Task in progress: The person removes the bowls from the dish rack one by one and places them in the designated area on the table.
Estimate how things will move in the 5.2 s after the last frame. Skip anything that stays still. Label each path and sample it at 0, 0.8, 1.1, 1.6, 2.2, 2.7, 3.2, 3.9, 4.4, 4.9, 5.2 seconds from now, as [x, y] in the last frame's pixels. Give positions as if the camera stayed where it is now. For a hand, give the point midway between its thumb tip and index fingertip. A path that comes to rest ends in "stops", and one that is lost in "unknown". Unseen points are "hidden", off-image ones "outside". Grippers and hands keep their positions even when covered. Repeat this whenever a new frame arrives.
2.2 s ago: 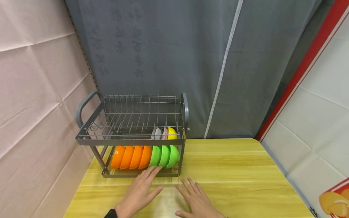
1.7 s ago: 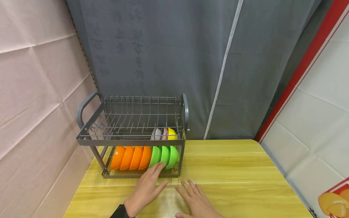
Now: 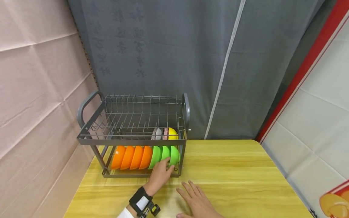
green plastic bowl: [174, 156] [173, 155] [173, 156] [171, 155] [169, 156] [168, 157] [166, 159] [167, 162] [166, 164] [167, 170] [167, 172]
left hand: [173, 163] [172, 166] [171, 165] [169, 166] [166, 165] [164, 168] [162, 172] [161, 177] [159, 178] [159, 181] [160, 184]
right hand: [178, 204] [178, 203] [179, 204] [179, 203] [178, 202] [178, 200] [178, 197] [180, 191] [180, 186] [179, 182] [178, 182]

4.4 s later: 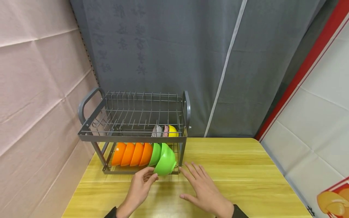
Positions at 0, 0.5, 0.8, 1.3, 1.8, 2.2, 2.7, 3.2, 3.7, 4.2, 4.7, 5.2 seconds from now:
green plastic bowl: [166, 161] [167, 167] [167, 170] [166, 174] [166, 174] [167, 175] [169, 176] [170, 176] [174, 177] [179, 176] [193, 171] [206, 167]
left hand: [159, 175] [159, 179] [160, 181] [161, 187] [160, 189] [160, 191] [163, 193] [165, 194] [167, 195] [170, 196] [175, 197] [181, 196]
right hand: [180, 183] [179, 179] [178, 179] [171, 186] [169, 189] [171, 192] [174, 197] [177, 197] [181, 198] [187, 198] [202, 192] [211, 187]

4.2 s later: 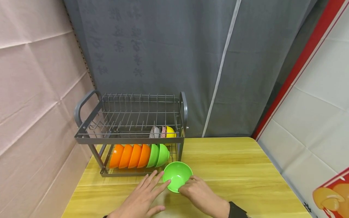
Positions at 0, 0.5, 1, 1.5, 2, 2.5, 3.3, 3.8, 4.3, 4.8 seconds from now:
green plastic bowl: [177, 176] [191, 171] [204, 166] [216, 163] [229, 160] [242, 159] [251, 162] stops
left hand: [169, 197] [174, 197] [179, 196] [185, 198] [190, 202] [192, 206] [192, 213] [191, 213] [190, 213] [188, 211]
right hand: [186, 198] [200, 191] [209, 186] [218, 181] [229, 176] [241, 172] [250, 175] [251, 175] [247, 172] [242, 165]

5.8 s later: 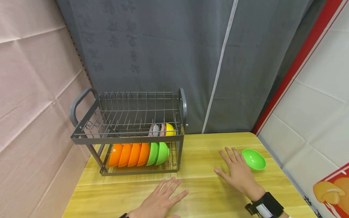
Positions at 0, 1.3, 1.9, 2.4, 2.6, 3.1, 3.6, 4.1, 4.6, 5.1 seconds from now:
left hand: [186, 206] [175, 192] [171, 191] [167, 179] [165, 171] [162, 164] [162, 160] [161, 158] [162, 161] [161, 161]
right hand: [219, 162] [186, 184] [175, 194] [173, 196] stops

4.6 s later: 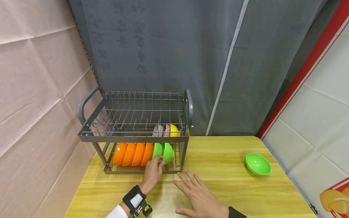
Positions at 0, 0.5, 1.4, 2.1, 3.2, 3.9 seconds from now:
green plastic bowl: [168, 153] [168, 153] [171, 155] [172, 155] [166, 160] [167, 167]
left hand: [165, 161] [164, 161] [166, 160] [167, 163] [163, 170] [166, 179]
right hand: [175, 198] [175, 197] [178, 195] [180, 191] [177, 187] [176, 184]

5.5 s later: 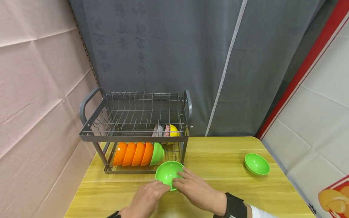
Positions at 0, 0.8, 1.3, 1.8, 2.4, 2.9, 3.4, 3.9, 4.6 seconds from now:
green plastic bowl: [169, 174] [171, 175] [177, 174] [184, 173] [196, 170] [205, 166] [215, 163] [228, 158] [243, 158]
left hand: [167, 194] [171, 196] [174, 191] [177, 195] [179, 195] [186, 192] [191, 195] [197, 199] [202, 207]
right hand: [178, 191] [182, 192] [187, 193] [192, 194] [204, 189] [214, 184] [220, 179] [232, 175] [245, 175]

